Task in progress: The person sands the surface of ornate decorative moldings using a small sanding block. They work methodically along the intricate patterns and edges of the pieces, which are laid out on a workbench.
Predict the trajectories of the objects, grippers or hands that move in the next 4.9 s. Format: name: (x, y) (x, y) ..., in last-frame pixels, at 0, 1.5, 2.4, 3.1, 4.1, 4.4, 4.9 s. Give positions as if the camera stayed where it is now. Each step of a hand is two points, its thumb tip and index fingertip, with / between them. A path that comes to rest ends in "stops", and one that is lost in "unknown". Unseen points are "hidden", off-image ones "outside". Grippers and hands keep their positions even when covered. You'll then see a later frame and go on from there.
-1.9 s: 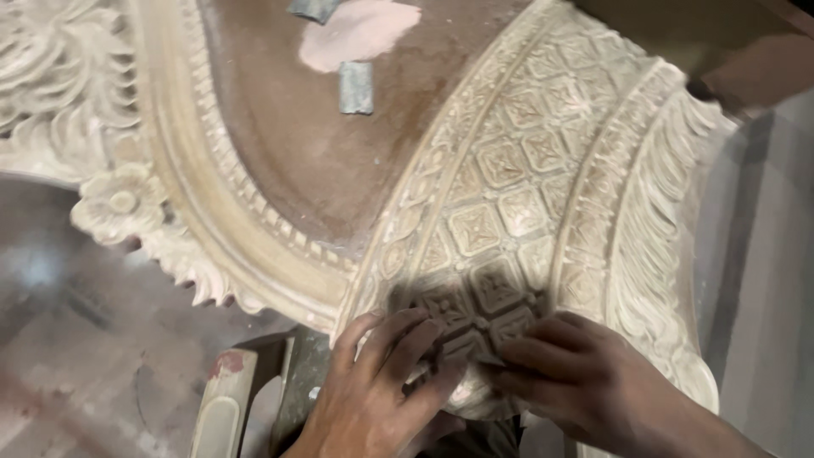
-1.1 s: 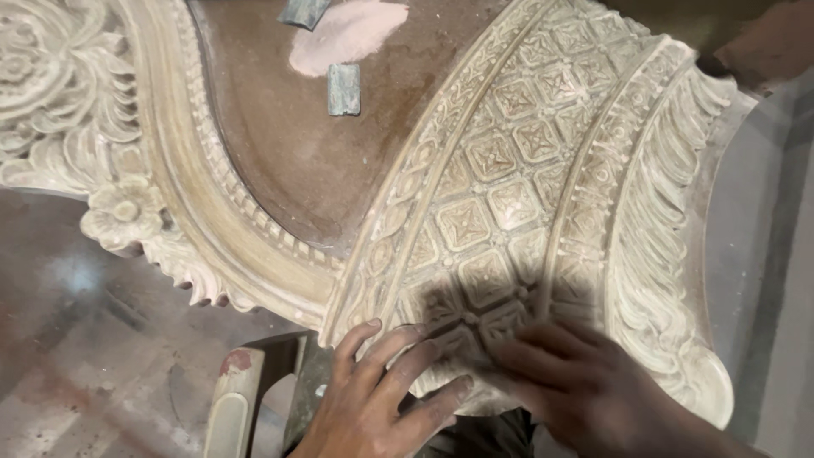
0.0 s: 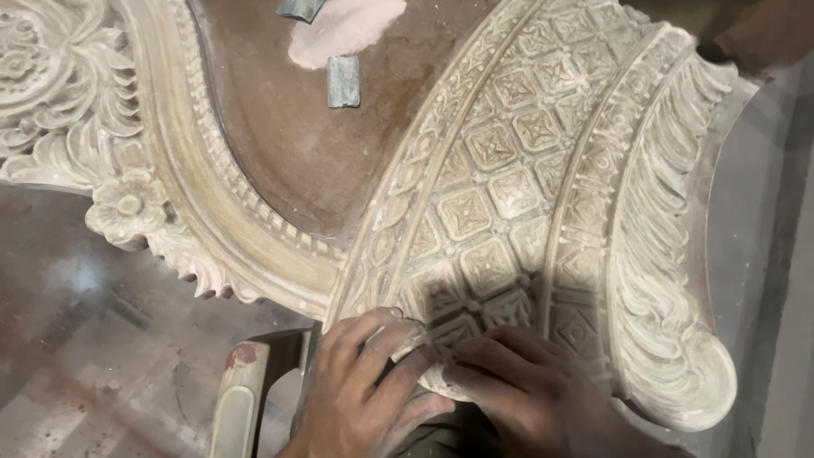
small folded piece of sandpaper: (448, 365) (451, 333) hidden hidden (451, 335) (448, 335) (497, 349)
left hand: (451, 405)/(427, 352) (449, 411)/(407, 332) (446, 408)/(414, 344) (447, 413)/(435, 359) (448, 411)/(429, 347) (445, 408)/(416, 345) (450, 416)/(416, 331)
right hand: (489, 403)/(458, 369) (485, 361)/(473, 336) (492, 396)/(468, 371) (488, 392)/(472, 358) (470, 366)/(463, 334) (473, 363)/(471, 329) (464, 384)/(449, 348)

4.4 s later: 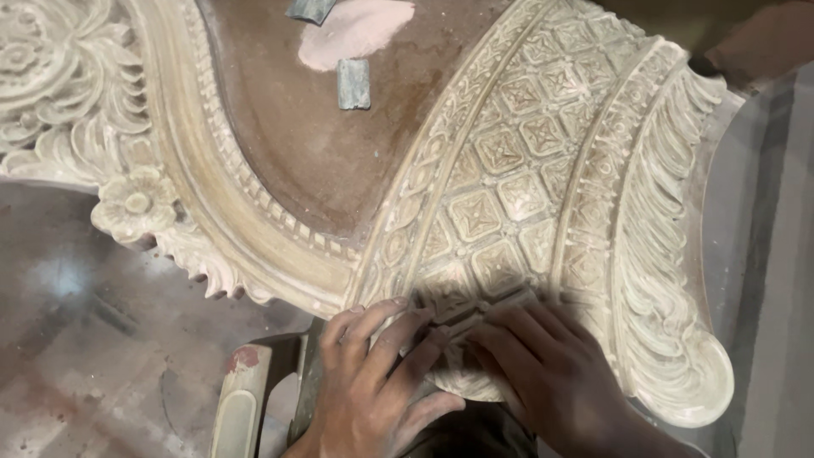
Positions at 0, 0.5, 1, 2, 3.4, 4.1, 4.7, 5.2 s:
small folded piece of sandpaper: (463, 333) (509, 348) (549, 360) (489, 399) hidden (525, 367) (554, 370) (566, 374)
left hand: (461, 406)/(430, 344) (466, 414)/(431, 330) (504, 447)/(505, 393) (483, 404)/(474, 365) (512, 412)/(501, 349) (514, 406)/(496, 353) (516, 407)/(500, 351) (518, 412)/(509, 356)
right hand: (489, 361)/(486, 327) (480, 382)/(465, 346) (571, 394)/(569, 364) (529, 437)/(504, 390) (568, 387)/(556, 363) (571, 407)/(560, 378) (574, 391)/(577, 369) (581, 387)/(572, 364)

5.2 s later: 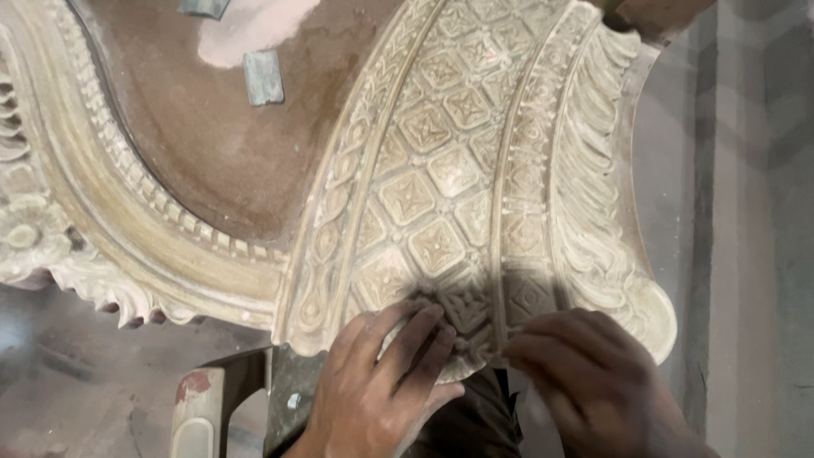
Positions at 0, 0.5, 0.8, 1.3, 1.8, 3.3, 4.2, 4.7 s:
small folded piece of sandpaper: (501, 347) (494, 304) (488, 293) hidden hidden (353, 328) (342, 323) (334, 327)
left hand: (461, 393)/(444, 339) (454, 395)/(437, 337) (453, 395)/(431, 336) (418, 398)/(371, 343) (378, 385)/(320, 316) (364, 385)/(316, 324) stops
right hand: (517, 357)/(505, 337) (502, 348)/(494, 340) (495, 351)/(485, 346) (522, 399)/(497, 374) (397, 406)/(362, 361) (382, 360)/(351, 338) (365, 341)/(334, 311) (362, 354)/(333, 321)

